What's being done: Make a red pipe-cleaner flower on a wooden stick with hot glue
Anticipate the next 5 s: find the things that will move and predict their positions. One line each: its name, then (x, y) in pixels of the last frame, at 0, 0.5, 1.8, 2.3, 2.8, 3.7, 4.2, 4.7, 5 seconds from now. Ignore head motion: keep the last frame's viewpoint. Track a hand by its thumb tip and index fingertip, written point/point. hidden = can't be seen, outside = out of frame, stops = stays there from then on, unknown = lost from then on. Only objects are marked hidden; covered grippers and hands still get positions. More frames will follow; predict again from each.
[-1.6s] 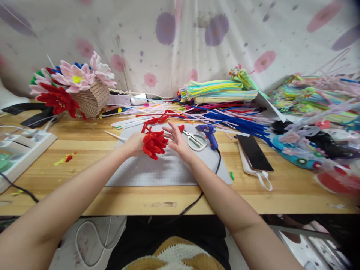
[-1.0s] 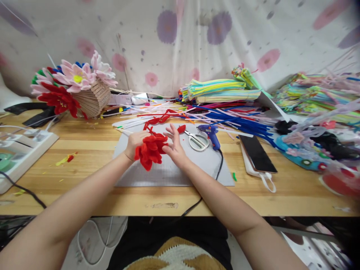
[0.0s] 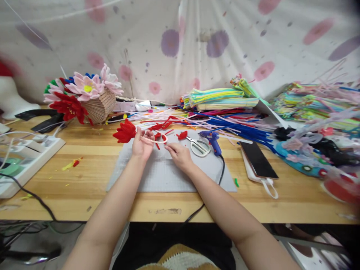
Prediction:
red pipe-cleaner flower on a stick: (127, 133) (132, 134) (112, 129) (133, 130) (156, 134) stops
red pipe-cleaner petal: (182, 136) (182, 136) (182, 136) (181, 149) (182, 139) (176, 141) (176, 139) (175, 136) (178, 136)
left hand: (111, 124)/(117, 130) (113, 131)/(119, 132) (94, 127)/(98, 129) (108, 131)/(114, 133) (131, 140)/(134, 141) (134, 139)/(135, 140) (136, 139)/(136, 141) (139, 140)/(138, 142) (139, 138)/(137, 142)
right hand: (141, 145)/(138, 147) (144, 144)/(143, 150) (143, 144)/(139, 145) (158, 148)/(159, 144) (158, 139)/(160, 132) (158, 147)/(159, 147) (153, 143)/(154, 146) (154, 140)/(152, 139) (155, 139)/(155, 139)

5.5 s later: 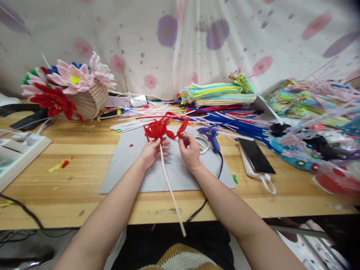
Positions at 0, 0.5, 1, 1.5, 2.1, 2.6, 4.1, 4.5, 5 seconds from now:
red pipe-cleaner flower on a stick: (157, 132) (161, 133) (161, 134) (156, 133) (151, 132) (158, 133) (169, 124) (164, 126) (165, 133)
red pipe-cleaner petal: (181, 130) (172, 136) (172, 133) (170, 133) (171, 134) (171, 138) (195, 135) (187, 134) (178, 140)
left hand: (136, 137)/(141, 137) (141, 138)/(143, 138) (144, 139)/(144, 138) (139, 136)/(138, 137) (123, 130)/(125, 139) (139, 135)/(135, 144) (143, 127)/(142, 132) (135, 132)/(132, 130) (151, 140)/(149, 142)
right hand: (155, 137)/(153, 136) (144, 141)/(141, 140) (145, 139)/(142, 140) (137, 143)/(137, 136) (144, 139)/(142, 138) (146, 139)/(146, 138) (173, 133)/(171, 134) (167, 130)/(164, 133) (157, 133)/(157, 136)

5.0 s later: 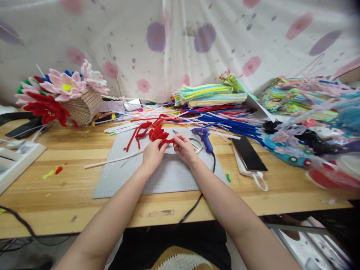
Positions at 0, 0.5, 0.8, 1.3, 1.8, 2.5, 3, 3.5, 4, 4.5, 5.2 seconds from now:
red pipe-cleaner petal: (168, 141) (169, 145) (168, 146) (169, 142) (168, 143) (165, 144) (167, 151) (168, 140) (156, 139) (153, 143) (152, 143)
left hand: (143, 142)/(141, 144) (138, 146)/(140, 147) (137, 147)/(141, 147) (137, 147)/(140, 149) (138, 146)/(138, 146) (133, 145)/(133, 144) (146, 146)/(146, 153) (145, 145)/(144, 150) (137, 140)/(139, 139) (137, 140)/(136, 144) (137, 140)/(136, 143)
right hand: (149, 135)/(149, 138) (139, 147)/(138, 143) (137, 148)/(136, 144) (139, 144)/(138, 144) (139, 145)/(139, 143) (145, 137)/(139, 140) (143, 139)/(143, 139) (140, 142)/(141, 141) (136, 146)/(138, 143) (137, 147)/(135, 151) (135, 145)/(134, 148)

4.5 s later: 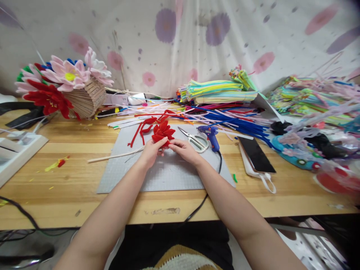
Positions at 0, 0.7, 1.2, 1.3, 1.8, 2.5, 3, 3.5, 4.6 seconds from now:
red pipe-cleaner petal: (160, 140) (159, 140) (139, 132) (140, 132) (147, 135) (158, 139) (155, 139) stops
blue hot glue gun: (210, 134) (210, 134) (210, 134) (210, 134) (210, 131) (212, 128) (193, 139) (190, 140) (189, 140)
left hand: (143, 136)/(142, 140) (143, 136)/(142, 140) (124, 128)/(121, 129) (125, 130)/(122, 129) (132, 136)/(130, 132) (140, 136)/(138, 134) stops
right hand: (143, 144)/(141, 147) (141, 142)/(139, 145) (165, 144)/(166, 151) (176, 146)/(181, 154) (180, 134)/(186, 136) (177, 131)/(175, 130) (161, 141)/(163, 146) (158, 142)/(159, 144) (158, 142)/(158, 141)

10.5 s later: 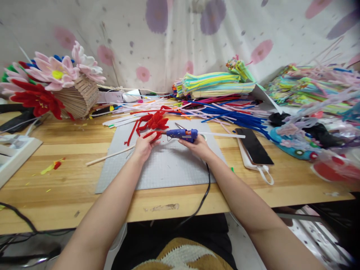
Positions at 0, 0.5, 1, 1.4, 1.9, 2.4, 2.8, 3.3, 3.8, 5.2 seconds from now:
red pipe-cleaner flower on a stick: (157, 122) (157, 122) (157, 122) (157, 122) (157, 122) (157, 122) (157, 122) (159, 118) (184, 105) (181, 119)
red pipe-cleaner petal: (150, 135) (150, 134) (150, 135) (150, 134) (149, 133) (132, 127) (121, 124) (118, 123) (153, 134) (149, 140)
blue hot glue gun: (184, 135) (186, 134) (185, 132) (186, 132) (211, 124) (210, 126) stops
left hand: (132, 132)/(131, 130) (132, 131)/(131, 131) (132, 132)/(131, 130) (132, 132)/(131, 131) (127, 131)/(127, 129) (103, 123)/(104, 121) (89, 120)/(91, 120) (86, 120)/(87, 120) (125, 132)/(125, 129) (124, 136)/(124, 134)
right hand: (153, 139)/(153, 136) (154, 138)/(154, 135) (154, 137)/(154, 134) (154, 137)/(155, 135) (177, 127)/(178, 128) (179, 131)/(187, 130) (153, 142)/(159, 144) (128, 120)/(127, 123) (155, 113)/(152, 117) (159, 125)/(155, 129)

